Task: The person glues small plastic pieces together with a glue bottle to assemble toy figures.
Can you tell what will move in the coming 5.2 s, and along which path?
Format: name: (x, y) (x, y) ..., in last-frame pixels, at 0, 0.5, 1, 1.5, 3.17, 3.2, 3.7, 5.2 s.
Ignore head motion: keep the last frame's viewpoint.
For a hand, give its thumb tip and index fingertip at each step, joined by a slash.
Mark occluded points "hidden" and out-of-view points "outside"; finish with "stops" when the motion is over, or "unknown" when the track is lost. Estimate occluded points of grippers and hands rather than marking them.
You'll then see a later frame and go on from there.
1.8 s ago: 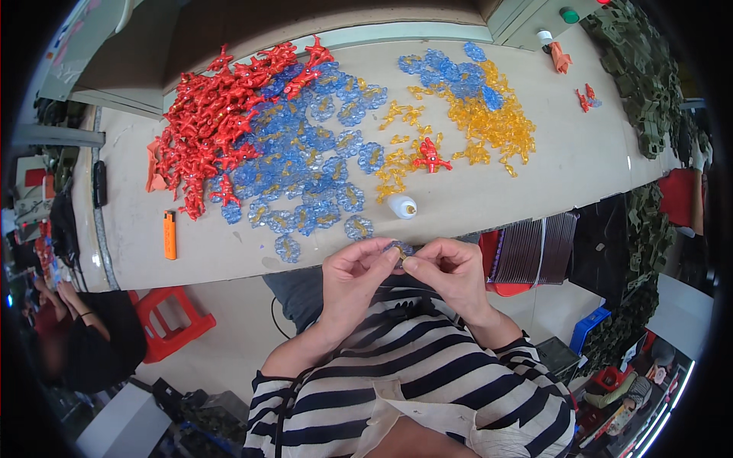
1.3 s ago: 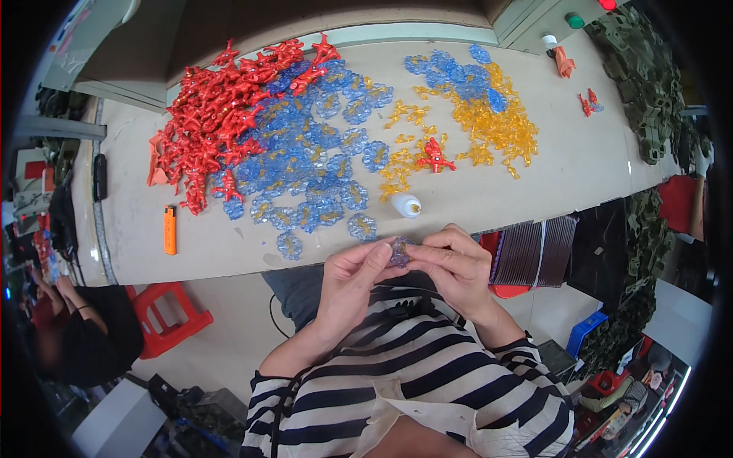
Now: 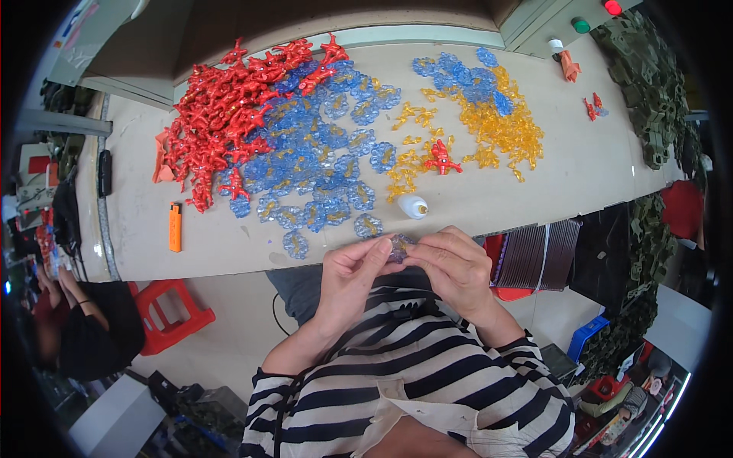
white glue bottle with yellow nozzle: (412, 206) (412, 206) (412, 206) (412, 206) (486, 206) (485, 206) (488, 203) (438, 264)
translucent blue plastic disc: (399, 248) (390, 249) (388, 251) (309, 217) hidden hidden hidden hidden
small yellow plastic piece: (402, 247) (394, 248) (395, 252) (310, 219) hidden hidden hidden hidden
translucent blue plastic disc: hidden hidden hidden hidden hidden hidden (419, 55) (371, 244)
left hand: (384, 245)/(397, 235) (376, 245)/(388, 234) (373, 243)/(387, 236) (286, 213)/(295, 204) (395, 65)/(421, 50) (390, 62)/(414, 48) (428, 66)/(431, 59) (353, 245)/(363, 232)
right hand: (417, 260)/(413, 246) (412, 260)/(406, 249) (405, 263)/(407, 249) (409, 225)/(424, 192) (467, 214)/(479, 195) (467, 213)/(479, 194) (469, 210)/(479, 193) (420, 273)/(430, 237)

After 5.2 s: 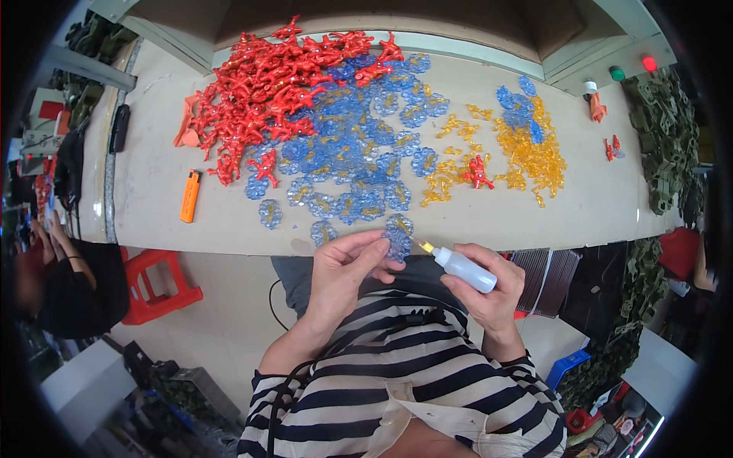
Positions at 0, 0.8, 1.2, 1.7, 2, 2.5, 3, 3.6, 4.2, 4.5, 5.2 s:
white glue bottle with yellow nozzle: (466, 270) (454, 266) (476, 243) (432, 221) stops
translucent blue plastic disc: (396, 244) (395, 239) (397, 240) (405, 255) (414, 262) (428, 257) (431, 257) (431, 261) (428, 264) (424, 264) (414, 266)
small yellow plastic piece: hidden hidden hidden hidden (496, 178) (470, 243) (436, 255) (435, 259) (431, 261) hidden hidden
left hand: (380, 243)/(390, 231) (380, 241)/(384, 231) (384, 244)/(388, 228) (394, 257)/(399, 246) (403, 261)/(410, 248) (418, 261)/(422, 239) (419, 264)/(425, 244) (420, 264)/(429, 253) (418, 266)/(426, 253) (420, 267)/(426, 258) (407, 266)/(411, 257)
right hand: (442, 278)/(459, 245) (435, 273)/(448, 242) (455, 253)/(470, 223) (458, 227)/(464, 210) (503, 191)/(505, 177) (475, 250)/(473, 235) (449, 272)/(446, 260) (450, 273)/(449, 258) (439, 279)/(441, 264) (436, 283)/(436, 266) (430, 282)/(428, 268)

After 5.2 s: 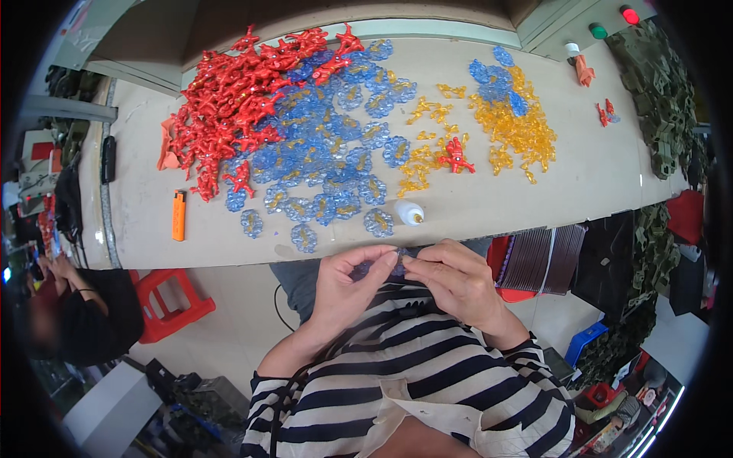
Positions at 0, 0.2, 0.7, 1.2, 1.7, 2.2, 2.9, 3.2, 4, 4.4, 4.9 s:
white glue bottle with yellow nozzle: (409, 212) (409, 212) (425, 225) (430, 256) (460, 265) (445, 267) (465, 234) (416, 216) stops
translucent blue plastic disc: (361, 270) (359, 267) (353, 259) (394, 254) (384, 243) (386, 243) (384, 238) (388, 246) (400, 252) stops
small yellow plastic piece: hidden hidden hidden hidden hidden hidden hidden hidden (431, 246) (416, 255) (414, 249)
left hand: (392, 261)/(397, 251) (356, 220)/(351, 203) (356, 263)/(358, 217) (388, 265)/(373, 214) (373, 247)/(379, 225) (377, 248)/(379, 222) (372, 246)/(374, 220) (375, 251)/(380, 228) (390, 255)/(392, 231) stops
right hand: (417, 275)/(411, 262) (425, 263)/(429, 247) (423, 235)/(435, 207) (403, 267)/(417, 238) (439, 271)/(456, 237) (427, 276)/(440, 243) (443, 250)/(456, 218) (414, 226)/(423, 203) (445, 254)/(446, 246) (428, 260)/(427, 244) (423, 265)/(423, 250)

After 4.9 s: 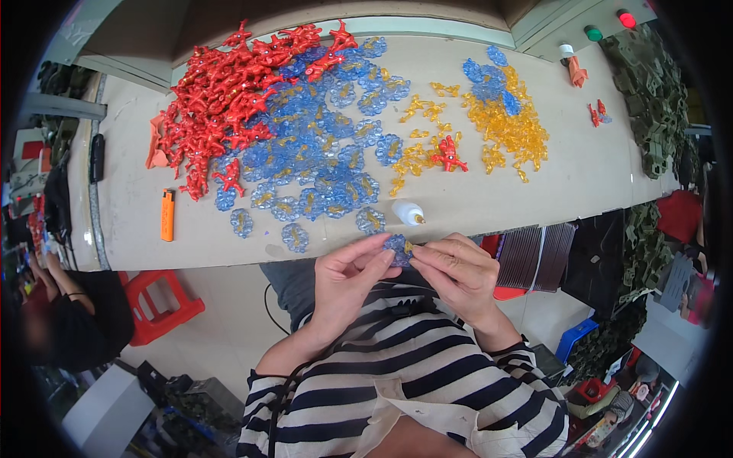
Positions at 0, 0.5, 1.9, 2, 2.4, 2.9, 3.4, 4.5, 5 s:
white glue bottle with yellow nozzle: (408, 212) (408, 212) (408, 212) (408, 212) (408, 212) (410, 214) (478, 205) (472, 205) (488, 213)
small yellow plastic piece: (408, 247) (407, 246) hidden hidden (388, 245) hidden hidden hidden hidden
translucent blue plastic disc: hidden hidden hidden hidden hidden hidden hidden (405, 61) (430, 119)
left hand: (385, 255)/(389, 233) (386, 258)/(393, 237) (388, 255)/(393, 241) (385, 253)/(391, 242) (373, 243)/(376, 232) (361, 176)/(359, 161) (456, 97)/(457, 85) (413, 67)/(407, 51) (443, 121)/(436, 102)
right hand: (417, 264)/(417, 248) (418, 265)/(413, 250) (417, 269)/(409, 254) (418, 270)/(408, 254) (401, 265)/(402, 248) (401, 231)/(415, 198) (462, 209)/(475, 190) (452, 208)/(467, 191) (459, 217)/(475, 195)

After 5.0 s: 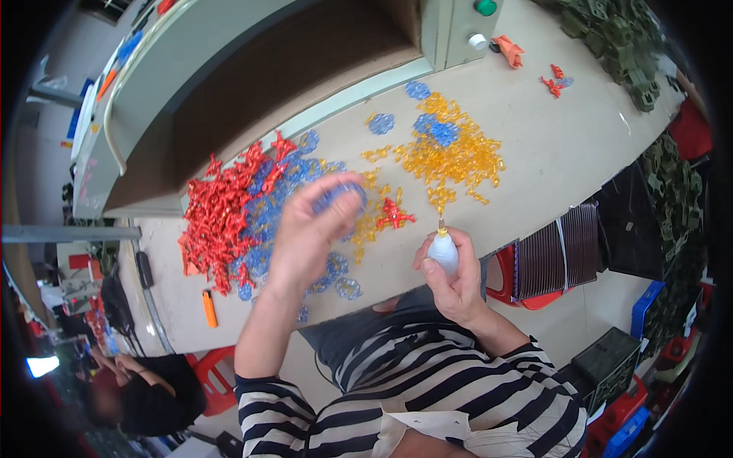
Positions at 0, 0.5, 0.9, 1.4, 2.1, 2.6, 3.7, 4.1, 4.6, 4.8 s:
white glue bottle with yellow nozzle: (442, 253) (405, 288) (406, 315) (398, 311) (379, 262) (369, 263) stops
translucent blue plastic disc: (350, 197) (381, 309) (355, 294) (356, 291) (368, 300) (383, 302) (387, 295) (387, 296) (382, 300) (383, 304)
small yellow plastic piece: hidden hidden hidden hidden hidden (433, 204) (388, 294) (391, 296) (383, 296) (385, 302)
translucent blue plastic disc: (325, 203) (345, 319) hidden hidden (342, 319) (353, 318) (362, 320) stops
left hand: (357, 196)/(355, 177) (368, 308)/(376, 298) (344, 300)/(349, 291) (345, 299)/(348, 289) (359, 305)/(363, 291) (373, 305)/(377, 292) (382, 307)/(383, 289) stops
right hand: (421, 264)/(431, 238) (391, 304)/(390, 277) (400, 323)/(398, 293) (394, 318)/(391, 290) (390, 269)/(386, 249) (443, 216)/(443, 204) (395, 303)/(390, 291) (396, 306)/(393, 291) (396, 312)/(386, 299) (397, 311)/(386, 299)

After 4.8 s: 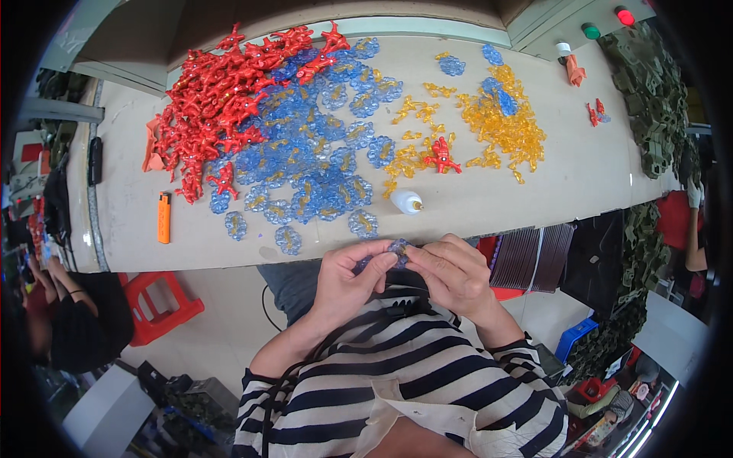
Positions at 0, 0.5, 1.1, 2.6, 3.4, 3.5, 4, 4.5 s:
white glue bottle with yellow nozzle: (405, 202) (405, 202) (405, 202) (447, 265) (454, 271) (449, 276) (435, 271) (429, 267)
translucent blue plastic disc: (363, 264) (367, 264) (359, 263) (355, 244) (363, 244) (359, 240) (362, 235) (365, 237)
left hand: (393, 257)/(397, 243) (395, 260)/(397, 249) (393, 251)/(394, 248) (364, 259)/(362, 223) (357, 252)/(358, 225) (355, 247)/(354, 227) (354, 242)/(352, 239) (359, 243)/(356, 240)
right hand: (411, 264)/(411, 247) (409, 268)/(407, 251) (411, 268)/(405, 252) (425, 269)/(440, 242) (426, 281)/(443, 244) (424, 284)/(440, 248) (411, 279)/(425, 245) (410, 272)/(422, 239)

